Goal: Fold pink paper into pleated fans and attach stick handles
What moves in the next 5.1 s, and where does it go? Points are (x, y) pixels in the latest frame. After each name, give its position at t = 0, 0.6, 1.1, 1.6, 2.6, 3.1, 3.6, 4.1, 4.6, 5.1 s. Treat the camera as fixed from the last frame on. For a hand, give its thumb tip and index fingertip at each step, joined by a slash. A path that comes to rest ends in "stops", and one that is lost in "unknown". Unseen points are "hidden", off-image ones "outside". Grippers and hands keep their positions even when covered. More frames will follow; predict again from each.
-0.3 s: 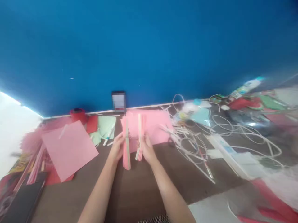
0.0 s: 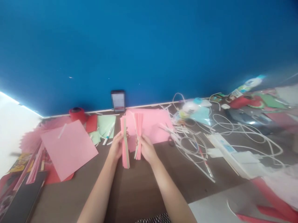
pleated pink paper: (139, 136) (136, 136) (136, 136) (135, 137) (132, 138) stops
right hand: (138, 136)/(137, 138) (136, 139)/(135, 131) (137, 137)/(133, 136) (136, 137)/(134, 139) (133, 140)/(131, 132) (133, 140)/(132, 131) (132, 140)/(131, 133) (131, 141)/(131, 134) stops

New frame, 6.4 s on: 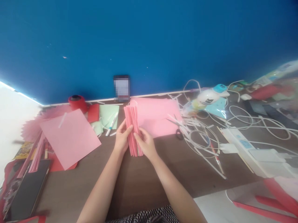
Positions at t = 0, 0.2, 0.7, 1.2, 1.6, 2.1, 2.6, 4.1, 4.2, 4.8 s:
pleated pink paper with tape strip: (131, 131) (131, 131) (130, 132) (130, 132) (121, 129) (122, 127) (125, 126) (129, 141) (130, 141) (129, 129)
pleated pink paper: (136, 131) (136, 131) (133, 131) (133, 131) (123, 127) (124, 125) (126, 125) (130, 140) (131, 141) (131, 128)
left hand: (132, 126)/(129, 115) (132, 125)/(129, 116) (130, 124)/(129, 117) (133, 126)/(128, 118) (119, 122)/(114, 117) (120, 121)/(118, 119) (124, 122)/(124, 119) (126, 128)/(128, 121) (131, 131)/(130, 121) (128, 128)/(129, 125)
right hand: (135, 133)/(134, 127) (134, 133)/(133, 127) (132, 133)/(129, 127) (132, 133)/(132, 126) (130, 146)/(129, 131) (134, 137)/(131, 137) (141, 136)/(136, 133) (134, 138)/(131, 143) (132, 142)/(129, 147) (134, 139)/(134, 143)

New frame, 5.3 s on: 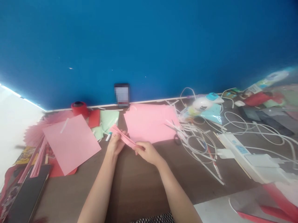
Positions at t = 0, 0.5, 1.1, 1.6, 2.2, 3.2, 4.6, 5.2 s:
pleated pink paper with tape strip: (126, 140) (133, 139) (132, 132) (131, 136) (143, 148) (133, 134) (130, 137) (130, 136)
pleated pink paper: (127, 139) (134, 138) (132, 130) (131, 135) (144, 143) (138, 132) stops
left hand: (118, 133)/(121, 131) (120, 129)/(122, 126) (114, 130)/(112, 131) (117, 134)/(115, 135) (130, 137)/(129, 134) (133, 126)/(130, 121) (132, 127)/(130, 122) (131, 125)/(127, 117)
right hand: (134, 146)/(137, 154) (141, 142)/(138, 140) (146, 133)/(144, 123) (148, 137)/(145, 134) (146, 144)/(143, 137) (132, 131)/(131, 125) (134, 128)/(131, 126) (135, 125)/(131, 122)

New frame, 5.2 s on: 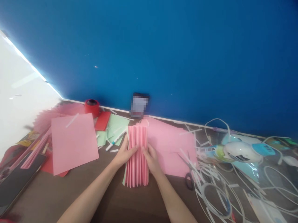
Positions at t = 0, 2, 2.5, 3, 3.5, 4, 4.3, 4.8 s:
pleated pink paper with tape strip: (132, 156) (133, 161) (146, 146) (143, 145) (142, 146) (142, 154) (140, 158) (141, 157)
pleated pink paper: (142, 156) (134, 161) (147, 143) (144, 143) (143, 144) (143, 154) stops
left hand: (137, 144)/(135, 132) (134, 141)/(144, 141) (134, 139)/(143, 142) (134, 139)/(139, 139) (131, 140)/(140, 148) (127, 139)/(135, 147) (132, 146)/(135, 157) (137, 145)/(140, 151)
right hand: (142, 146)/(138, 139) (135, 159)/(128, 152) (149, 146)/(141, 147) (143, 147)/(142, 144) (153, 148)/(142, 150) (148, 153)/(139, 157) unknown

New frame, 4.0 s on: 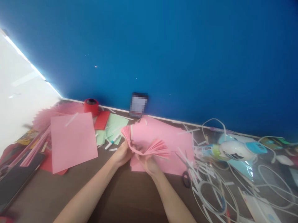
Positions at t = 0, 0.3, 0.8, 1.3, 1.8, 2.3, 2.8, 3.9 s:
pleated pink paper with tape strip: (141, 153) (139, 156) (140, 156) (136, 158) (127, 158) (130, 153) (133, 147) (137, 147)
pleated pink paper: (142, 152) (140, 155) (141, 154) (137, 157) (127, 158) (131, 153) (134, 146) (138, 146)
left hand: (127, 138)/(134, 146) (131, 145)/(134, 155) (136, 144)/(139, 149) (133, 138)/(137, 137) (128, 134)/(133, 135) (129, 135)/(132, 131) (132, 142)/(136, 134) (131, 149)/(136, 138)

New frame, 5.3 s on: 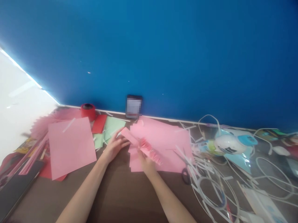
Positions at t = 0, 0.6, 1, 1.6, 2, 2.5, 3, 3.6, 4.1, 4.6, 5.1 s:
pleated pink paper with tape strip: (140, 146) (148, 145) (147, 147) (148, 143) (147, 143) (140, 151) (148, 142) (145, 142) (144, 143) (144, 145) (147, 147)
pleated pink paper: (141, 144) (148, 143) (147, 145) (148, 141) (146, 141) (140, 149) (148, 140) (145, 141) (144, 141) (144, 144) (147, 145)
left hand: (120, 139)/(123, 126) (132, 145)/(127, 131) (135, 153)/(135, 141) (138, 156)/(141, 150) (137, 156)/(141, 150) (136, 157)/(136, 153) (136, 155)/(137, 150) (128, 141)/(128, 136) (127, 138)/(123, 129) (126, 139)/(123, 128) (136, 155)/(139, 149)
right hand: (139, 148)/(140, 142) (148, 143)/(146, 145) (149, 141)/(148, 143) (148, 142)/(148, 143) (147, 142)/(148, 135) (146, 146)/(144, 139) (148, 140)/(147, 136) (147, 142)/(148, 138) (148, 141)/(148, 141) (148, 141)/(147, 142) (147, 142)/(149, 148)

